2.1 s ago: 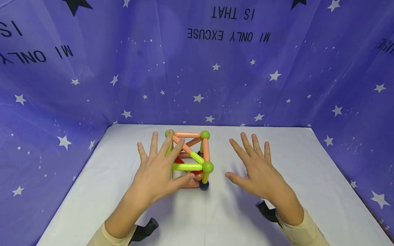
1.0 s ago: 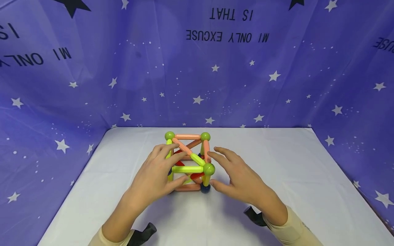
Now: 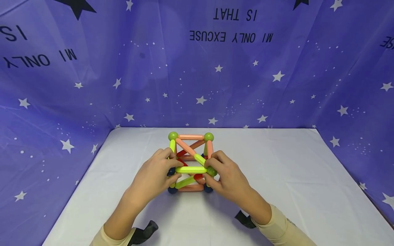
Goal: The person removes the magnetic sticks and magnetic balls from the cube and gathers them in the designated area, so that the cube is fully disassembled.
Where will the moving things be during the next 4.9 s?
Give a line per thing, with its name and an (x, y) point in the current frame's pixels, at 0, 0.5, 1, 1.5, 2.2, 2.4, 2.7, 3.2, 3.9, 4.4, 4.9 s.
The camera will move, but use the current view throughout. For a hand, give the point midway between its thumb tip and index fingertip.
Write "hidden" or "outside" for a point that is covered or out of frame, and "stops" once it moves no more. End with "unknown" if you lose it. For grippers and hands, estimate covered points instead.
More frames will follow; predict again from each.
green magnetic ball: (212, 171) (212, 171) (212, 172) (213, 174) (213, 174) (214, 174) (214, 173) (216, 171) (220, 168) (224, 165) (237, 150)
short lime magnetic stick: (200, 159) (200, 159) (200, 159) (200, 159) (201, 163) (201, 163) (202, 165) (203, 167) (206, 166) (208, 163) (220, 155)
right hand: (203, 172) (204, 172) (205, 174) (208, 176) (208, 176) (208, 176) (208, 175) (208, 173) (212, 169) (218, 165) (230, 149)

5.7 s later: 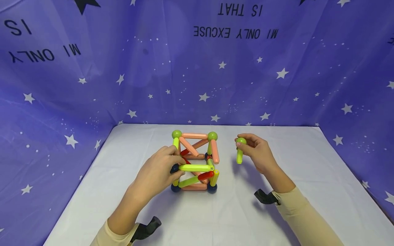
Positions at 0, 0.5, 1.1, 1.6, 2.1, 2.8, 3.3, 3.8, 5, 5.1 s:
green magnetic ball: (241, 143) (234, 138) (230, 139) (228, 141) stops
short lime magnetic stick: (239, 156) (237, 150) hidden hidden hidden (239, 148) (233, 156) (229, 157) stops
right hand: (237, 140) (232, 136) (227, 138) (226, 141) (227, 141) (236, 147) (230, 152) (227, 154) (224, 143) (222, 140)

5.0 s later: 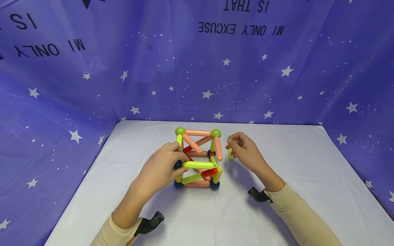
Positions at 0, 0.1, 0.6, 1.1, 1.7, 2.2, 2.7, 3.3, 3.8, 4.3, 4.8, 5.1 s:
long peach magnetic stick: (219, 148) (219, 148) (220, 150) (228, 151) (235, 161) (233, 177) (234, 179) (234, 182) stops
long lime magnetic stick: (198, 165) (198, 165) (198, 165) (198, 165) (198, 165) (198, 165) (198, 165) (198, 165) (198, 166) (199, 167) (203, 170) (219, 163)
right hand: (228, 140) (225, 138) (218, 139) (221, 140) (231, 152) (232, 169) (232, 169) (218, 158) (194, 169) (197, 172) (202, 172) (219, 165)

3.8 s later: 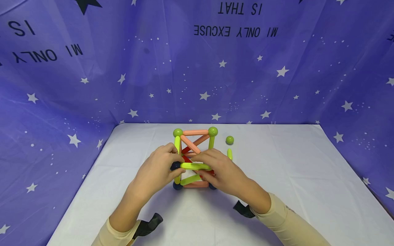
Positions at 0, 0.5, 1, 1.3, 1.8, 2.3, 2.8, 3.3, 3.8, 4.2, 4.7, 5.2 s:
long lime magnetic stick: (196, 166) (197, 167) (200, 170) (216, 164) (242, 165) (245, 179) (240, 180) (238, 181) (236, 186) stops
long lime magnetic stick: (211, 162) (211, 162) (211, 162) (211, 162) (211, 162) (211, 162) (211, 162) (211, 162) (211, 162) (208, 163) (209, 160) (221, 153)
right hand: (192, 169) (195, 172) (200, 172) (217, 165) (243, 166) (245, 178) (241, 176) (239, 171) (214, 156) (210, 159) (210, 156) (219, 146)

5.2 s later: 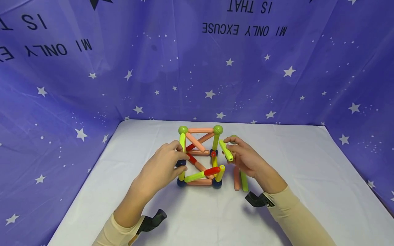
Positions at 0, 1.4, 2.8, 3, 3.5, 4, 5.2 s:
long lime magnetic stick: (227, 151) (249, 178) stops
short red magnetic stick: (212, 171) (212, 171) (210, 171) (210, 170) (217, 160) (235, 149) (239, 154)
right hand: (225, 145) (248, 174) (212, 170) (212, 168) (220, 157) (238, 150) (242, 155)

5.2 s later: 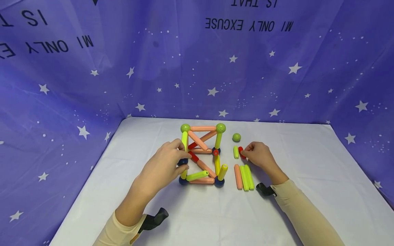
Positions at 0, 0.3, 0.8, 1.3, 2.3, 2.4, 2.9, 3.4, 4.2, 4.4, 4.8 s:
long yellow magnetic stick: (223, 172) (223, 172) (223, 172) (227, 175) (243, 180) (247, 173) (258, 176) (255, 179) stops
right hand: (245, 154) (244, 153) (238, 148) (226, 175) (242, 181) (247, 177) (256, 176) (255, 177) (244, 171) (234, 170) (204, 172)

